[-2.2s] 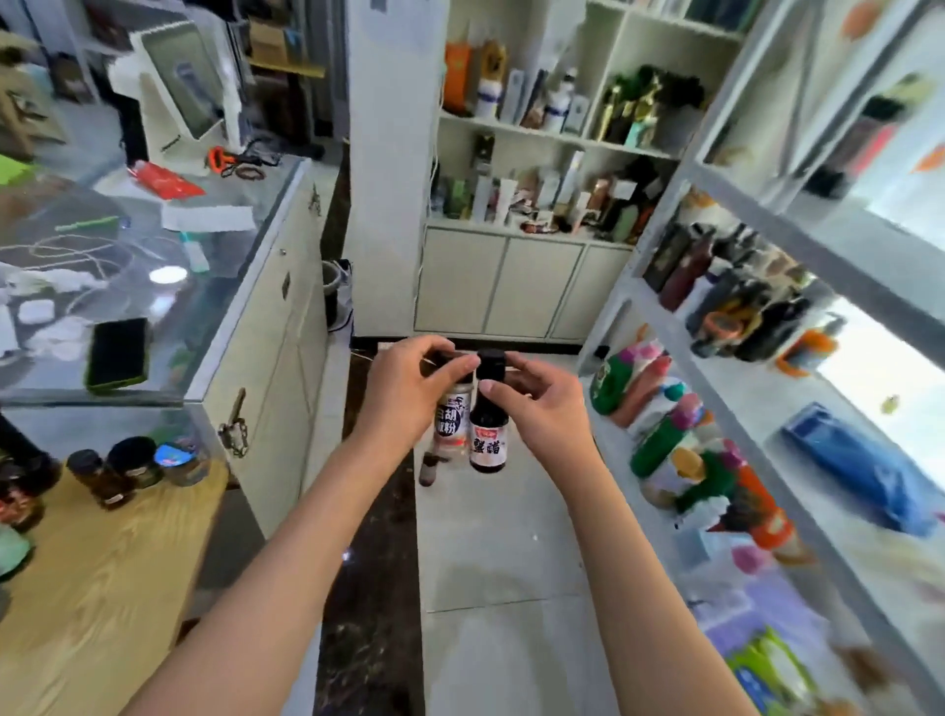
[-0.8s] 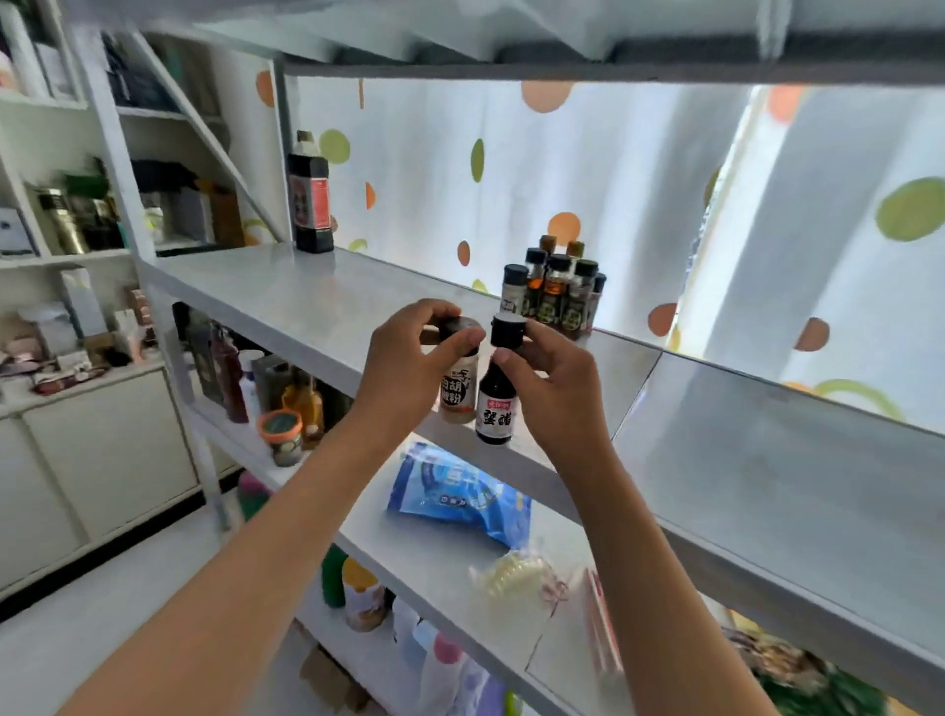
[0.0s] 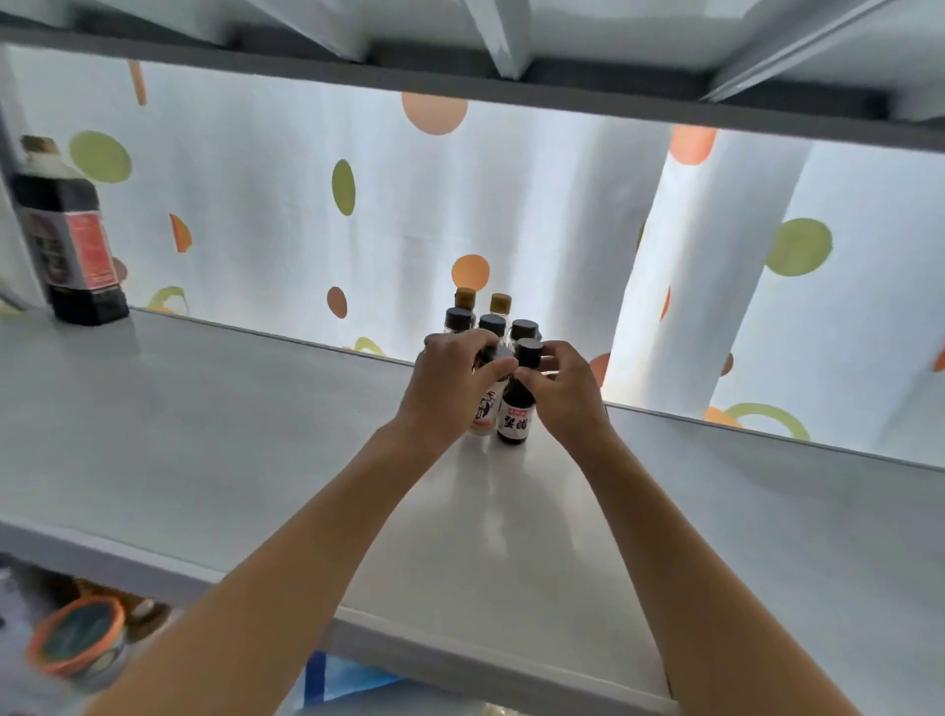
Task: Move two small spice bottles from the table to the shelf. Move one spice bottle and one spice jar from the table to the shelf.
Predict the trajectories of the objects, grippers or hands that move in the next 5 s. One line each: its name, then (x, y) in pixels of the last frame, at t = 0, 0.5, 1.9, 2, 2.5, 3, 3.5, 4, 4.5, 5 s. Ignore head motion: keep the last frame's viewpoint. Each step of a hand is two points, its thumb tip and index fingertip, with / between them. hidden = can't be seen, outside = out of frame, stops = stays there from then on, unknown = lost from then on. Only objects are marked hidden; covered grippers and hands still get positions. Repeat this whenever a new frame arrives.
small pepper shaker bottle: (486, 402) (481, 404) (480, 371) stops
small soy sauce bottle with white label: (518, 397) (511, 394) (509, 375) stops
left hand: (512, 361)/(498, 349) (500, 364)/(486, 358) (478, 387)/(474, 349) (472, 392)/(472, 364) (426, 580)/(400, 537) outside unknown
right hand: (519, 367)/(528, 351) (503, 419)/(521, 391) (516, 432)/(523, 411) (518, 443)/(527, 414) (489, 588)/(488, 526) outside unknown

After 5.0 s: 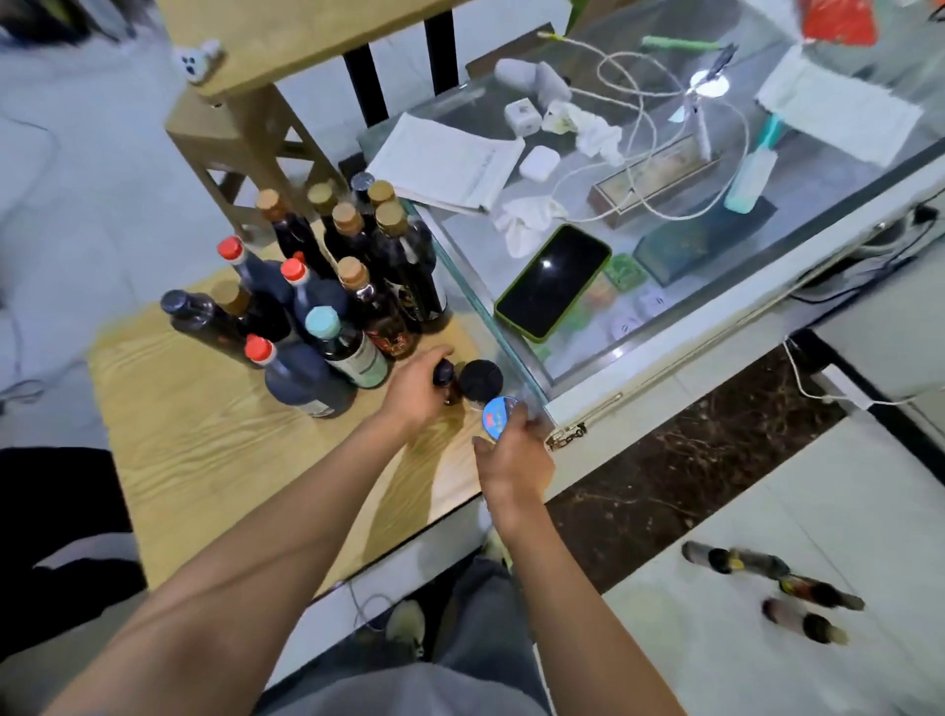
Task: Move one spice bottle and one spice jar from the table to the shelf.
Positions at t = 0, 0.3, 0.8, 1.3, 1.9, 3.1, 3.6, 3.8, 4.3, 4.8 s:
small amber oil bottle with black cap: (446, 381) (438, 388) (390, 441) (455, 583) hidden hidden hidden hidden hidden hidden
spice jar with blue label: (499, 418) (495, 422) (463, 468) (531, 652) hidden hidden hidden hidden hidden hidden
left hand: (434, 394)/(445, 352) (448, 399)/(437, 374) (400, 406)/(380, 407) (494, 534)/(473, 508) unknown
right hand: (479, 439)/(518, 409) (474, 436)/(521, 413) (433, 487)/(472, 468) (537, 702)/(531, 647) unknown

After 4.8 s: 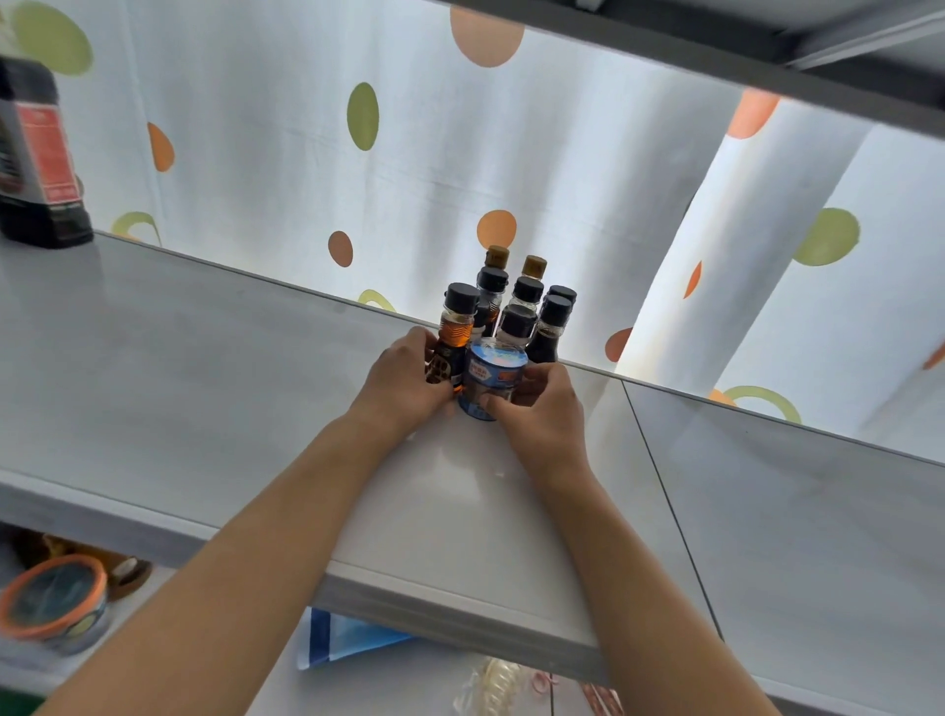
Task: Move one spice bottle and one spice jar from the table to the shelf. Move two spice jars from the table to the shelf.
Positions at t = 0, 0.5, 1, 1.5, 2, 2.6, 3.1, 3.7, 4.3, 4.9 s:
left hand: (451, 384)/(437, 351) (432, 406)/(393, 377) (398, 585)/(361, 517) unknown
right hand: (482, 397)/(518, 373) (499, 443)/(527, 406) (474, 567)/(481, 497) outside unknown

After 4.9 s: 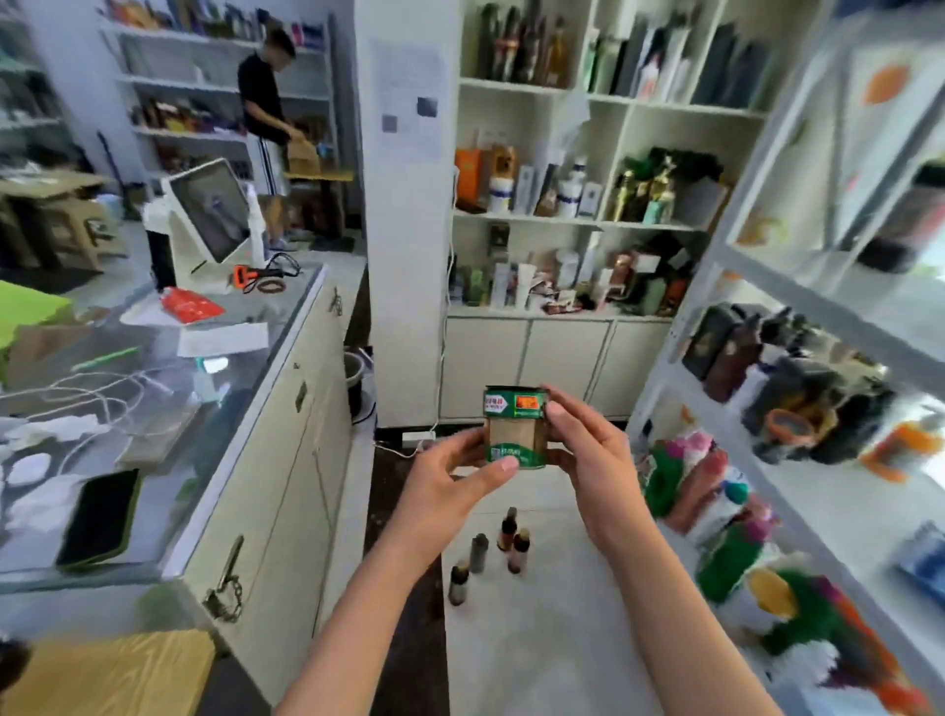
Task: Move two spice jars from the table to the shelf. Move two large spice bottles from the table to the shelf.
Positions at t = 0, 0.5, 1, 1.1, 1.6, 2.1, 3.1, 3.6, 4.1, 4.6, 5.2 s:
spice jar with green label and black lid: (515, 427) outside outside outside outside outside outside stops
left hand: (515, 466)/(508, 439) outside outside outside outside outside outside (563, 481)/(530, 416) outside outside outside
right hand: (547, 411)/(537, 393) outside outside outside outside outside outside (609, 472)/(619, 396) outside outside outside

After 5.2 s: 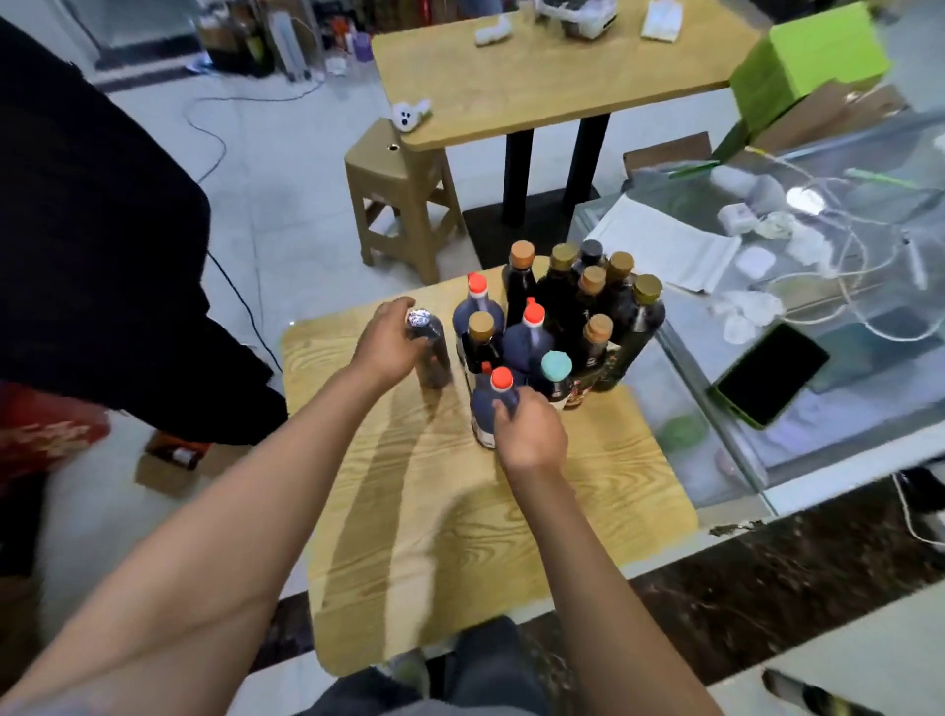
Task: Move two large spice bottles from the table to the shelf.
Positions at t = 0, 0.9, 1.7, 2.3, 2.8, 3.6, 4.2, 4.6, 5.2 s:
tall dark sauce bottle with black cap: (428, 348) (427, 421) outside hidden hidden hidden hidden hidden hidden
vinegar jug with red cap and handle: (495, 409) (494, 435) outside hidden hidden hidden hidden hidden hidden
left hand: (423, 343)/(409, 306) (445, 405)/(418, 394) outside unknown
right hand: (501, 400)/(511, 405) (499, 413)/(515, 439) outside unknown

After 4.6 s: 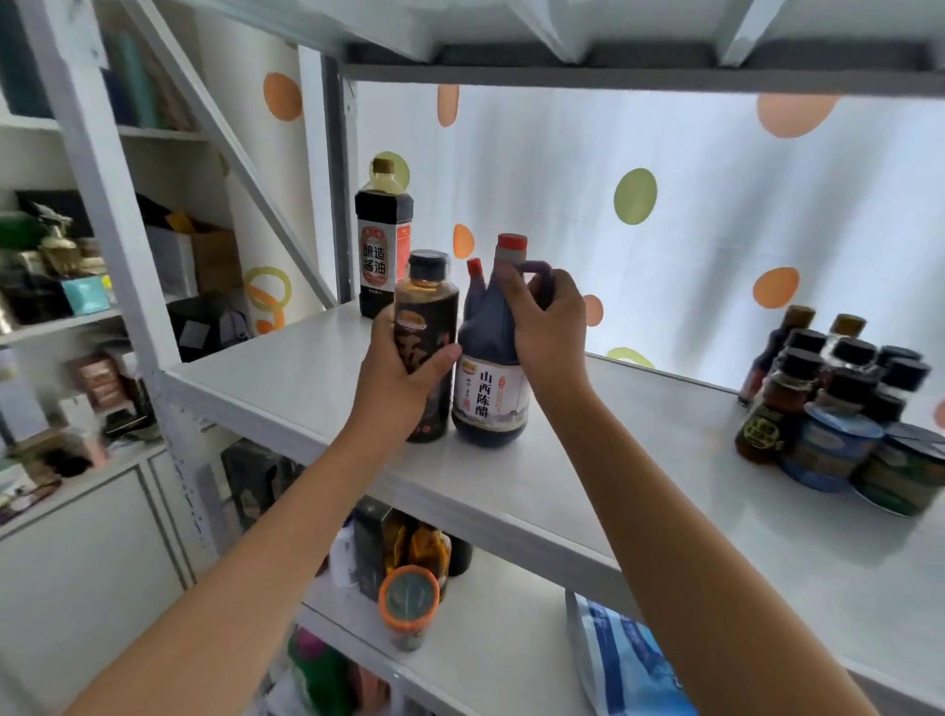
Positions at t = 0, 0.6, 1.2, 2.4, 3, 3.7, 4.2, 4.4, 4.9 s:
tall dark sauce bottle with black cap: (424, 347) (418, 331) (419, 280) (419, 266) (417, 269) (417, 269) hidden hidden hidden
vinegar jug with red cap and handle: (495, 348) (481, 331) (465, 282) (456, 270) (458, 273) (458, 273) hidden hidden hidden
left hand: (457, 342)/(416, 306) (433, 385)/(398, 352) (428, 322)/(404, 301) (416, 311)/(402, 304) (408, 356)/(403, 343) (292, 648)/(265, 564) unknown
right hand: (503, 264)/(514, 289) (479, 369)/(497, 323) (462, 308)/(474, 291) (451, 292)/(476, 274) (459, 369)/(476, 357) (342, 600)/(342, 523) unknown

